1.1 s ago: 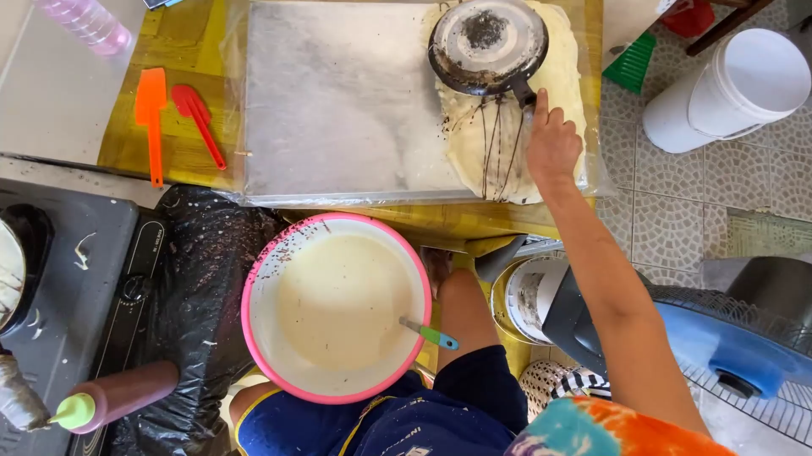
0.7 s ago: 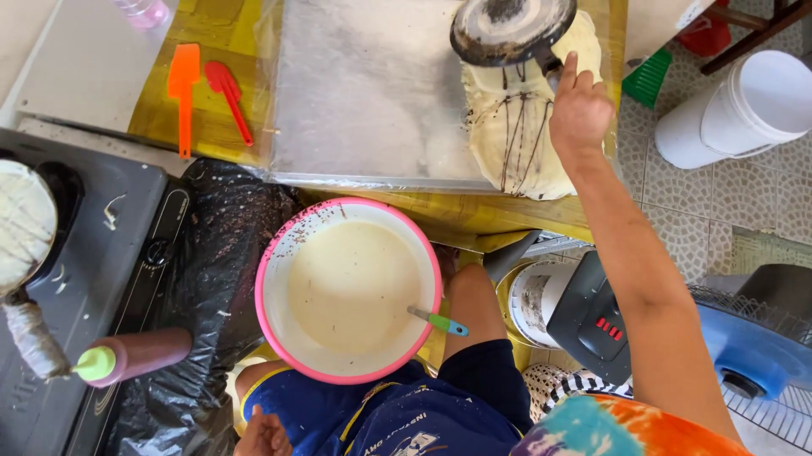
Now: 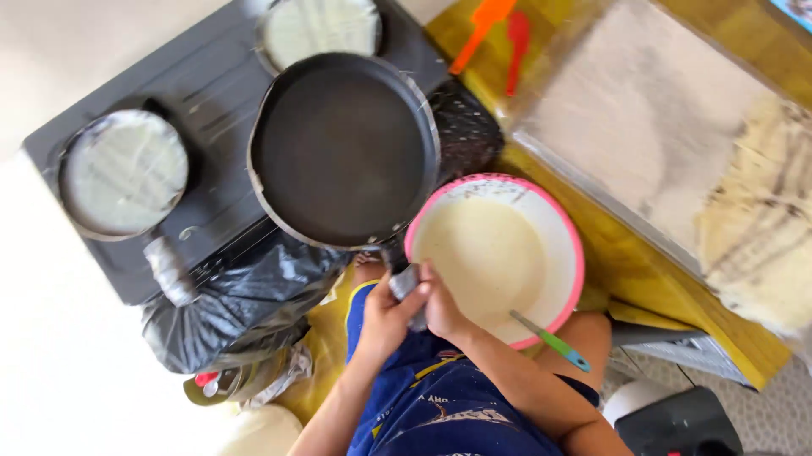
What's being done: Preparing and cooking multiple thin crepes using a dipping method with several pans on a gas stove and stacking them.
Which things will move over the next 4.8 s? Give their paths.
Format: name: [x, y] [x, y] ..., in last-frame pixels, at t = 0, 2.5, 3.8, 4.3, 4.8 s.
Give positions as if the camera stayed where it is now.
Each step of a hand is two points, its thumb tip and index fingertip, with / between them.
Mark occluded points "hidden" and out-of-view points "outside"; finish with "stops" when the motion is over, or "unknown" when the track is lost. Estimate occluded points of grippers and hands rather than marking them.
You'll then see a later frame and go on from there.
small black frying pan with wrapped handle: [344, 152] [432, 266] [454, 219] [480, 197] [512, 262]
metal ladle with green handle: [543, 337] [527, 325] [542, 242] [536, 268] [555, 266]
left hand: [427, 290]/[420, 277] [394, 353]/[374, 366] [417, 282]/[415, 304] [463, 299]/[461, 312] [472, 319]/[455, 332]
right hand: [436, 246]/[414, 258] [556, 336]/[549, 341] [606, 318]/[600, 291] [611, 348]/[600, 322] [590, 334]/[598, 306]

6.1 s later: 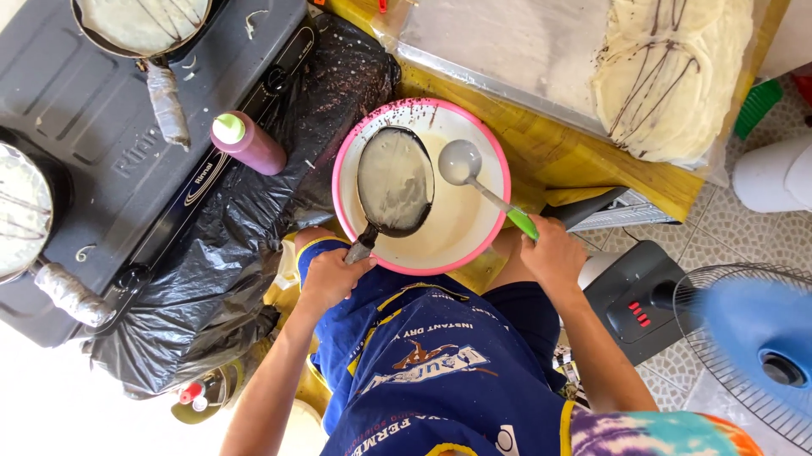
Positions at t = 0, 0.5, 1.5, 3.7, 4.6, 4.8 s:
small black frying pan with wrapped handle: [395, 182] [422, 196] [404, 189] [162, 8] stops
small black frying pan with wrapped handle: [142, 20] [142, 20] outside outside [285, 30] outside
metal ladle with green handle: [487, 193] [467, 247] hidden [480, 248] stops
thin crepe with chocolate stripes: [142, 19] [142, 19] outside hidden outside outside
left hand: [378, 263]/[355, 279] [372, 267]/[351, 275] [395, 268]/[393, 281] [328, 242]/[317, 248] [364, 193]/[368, 206] [418, 145]/[397, 139]
right hand: [523, 237]/[528, 219] [497, 267]/[490, 257] [156, 100]/[195, 116] [721, 57]/outside [430, 153]/[422, 153] [659, 23]/[651, 14]

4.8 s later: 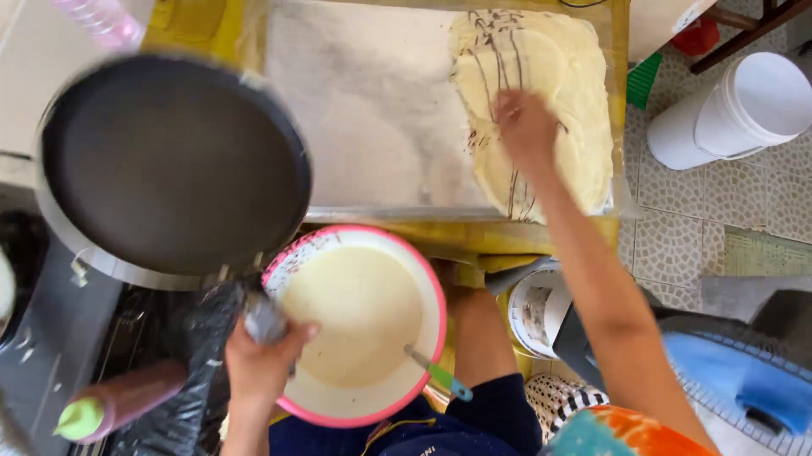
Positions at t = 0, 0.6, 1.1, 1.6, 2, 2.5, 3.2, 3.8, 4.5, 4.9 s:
small black frying pan with wrapped handle: [175, 167] outside outside outside [404, 7] outside [322, 371] [329, 362] outside [284, 372]
metal ladle with green handle: [435, 371] [435, 371] [435, 371] [435, 371] [435, 371] [435, 371] [435, 371] [435, 371] [435, 371] [425, 342]
chocolate squeeze bottle with green cap: [122, 399] [122, 399] [122, 399] [122, 399] [122, 399] [122, 399] [354, 361] [391, 351] [129, 385] [134, 378]
thin crepe with chocolate stripes: [505, 76] [502, 66] [521, 51] [505, 80] stops
left hand: [312, 327]/[286, 333] [475, 53]/[461, 33] [486, 40]/[478, 14] [488, 37]/[470, 23] [431, 163]/[414, 165] outside outside outside outside outside
right hand: [509, 108]/[499, 99] [514, 27]/[511, 26] [543, 27]/[539, 13] [550, 28]/[556, 6] [566, 123]/[583, 103] [223, 387]/[193, 310] [372, 389]/[352, 343] [397, 392]/[397, 342] [133, 445]/[128, 355] [446, 333]/[457, 341]

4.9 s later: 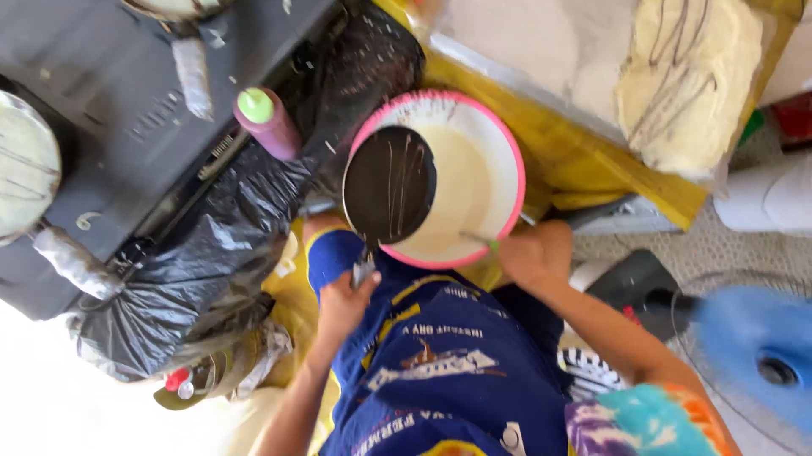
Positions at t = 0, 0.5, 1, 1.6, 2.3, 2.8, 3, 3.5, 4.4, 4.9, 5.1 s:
small black frying pan with wrapped handle: [390, 185] [415, 171] [405, 146] [415, 126] [464, 165] [478, 165] [437, 164] [441, 168] [428, 166] [57, 107] outside
small black frying pan with wrapped handle: [22, 165] [22, 165] [22, 165] [22, 165] [22, 165] [22, 165] [22, 165] [22, 165] outside [10, 22] outside
metal ladle with green handle: [485, 241] [522, 201] [484, 163] [490, 167] [514, 157] [526, 147] [534, 163] [488, 237] [505, 250] stops
thin crepe with chocolate stripes: [22, 165] [22, 165] [22, 165] [22, 165] [22, 165] [22, 165] [22, 165] [22, 165] outside [23, 20] outside
left hand: [376, 277]/[362, 292] [377, 239]/[350, 246] [387, 217]/[383, 240] [429, 226]/[431, 242] [429, 245]/[414, 262] [440, 247]/[433, 265] [415, 247]/[394, 257] [393, 250]/[374, 252] [351, 212]/[344, 227] [149, 214]/[177, 227] [70, 230]/[109, 243]
right hand: [504, 243]/[509, 254] [576, 228]/[573, 212] [548, 213]/[539, 186] [560, 219]/[549, 195] [546, 213]/[552, 186] [555, 207]/[569, 182] [567, 216]/[575, 195] [518, 260]/[505, 244] [69, 238]/[82, 251] [171, 115]/[141, 126] [391, 142]/[358, 138]

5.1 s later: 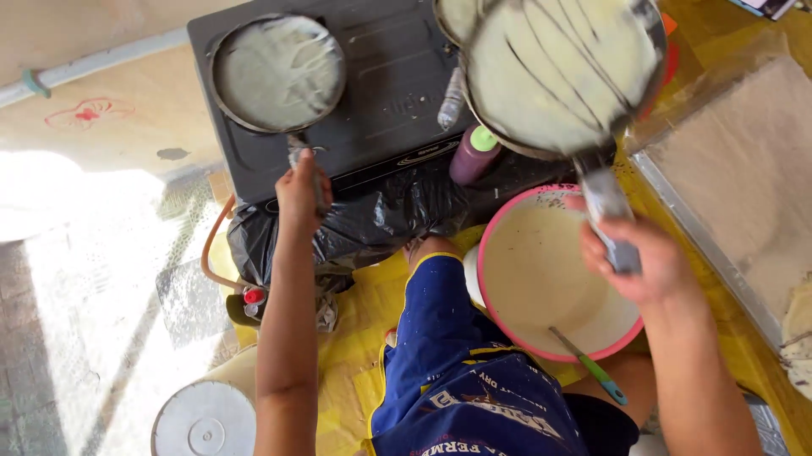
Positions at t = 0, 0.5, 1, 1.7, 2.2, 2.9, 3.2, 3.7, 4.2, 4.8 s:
small black frying pan with wrapped handle: [278, 73] hidden hidden [291, 90] stops
small black frying pan with wrapped handle: [562, 66] outside outside [631, 131] [390, 188] [600, 291] [598, 281] [375, 171] [539, 234] [604, 266]
metal ladle with green handle: [586, 362] [586, 362] [586, 362] [586, 362] [586, 362] [586, 362] [586, 362] hidden hidden [639, 336]
chocolate squeeze bottle with green cap: [475, 153] [475, 153] [475, 153] [474, 151] [473, 149] [612, 338] [644, 328] [485, 162] [455, 156] [455, 156]
thin crepe with chocolate stripes: [562, 66] outside outside outside stops
right hand: [605, 226]/[567, 206] [773, 390]/[767, 367] outside [533, 277]/[524, 270] [457, 156]/[496, 132] [611, 351]/[628, 323] [634, 349]/[658, 325] [472, 184]/[509, 147] [570, 327]/[570, 323] [681, 390]/[692, 387]

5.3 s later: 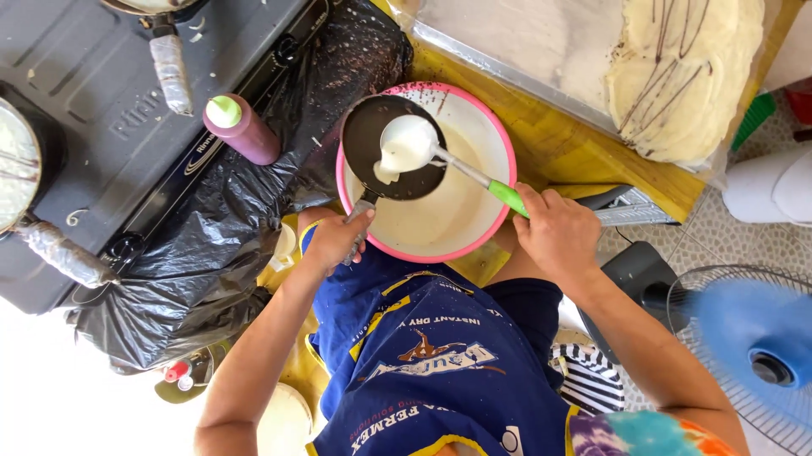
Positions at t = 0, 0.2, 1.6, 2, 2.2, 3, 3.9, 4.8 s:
small black frying pan with wrapped handle: [152, 5] [152, 5] [152, 5] [152, 5] [152, 5] [152, 5] outside [539, 19]
small black frying pan with wrapped handle: [393, 147] [370, 135] [458, 160] [472, 157] [480, 158] [438, 166] [413, 140] outside
metal ladle with green handle: [459, 166] [461, 135] [508, 151] [524, 131] [509, 130] [482, 227] hidden [490, 205]
left hand: [372, 216]/[364, 239] [356, 210]/[355, 235] [412, 236]/[397, 251] [435, 252]/[427, 260] [437, 253]/[429, 263] [371, 235]/[349, 246] [390, 229]/[384, 249] [177, 33]/[193, 57]
right hand: [523, 215]/[520, 190] [527, 194]/[524, 168] [545, 212]/[554, 188] [579, 207]/[581, 178] [571, 201]/[572, 172] [513, 245]/[509, 247] [144, 58]/[183, 75] [581, 142]/[548, 125]

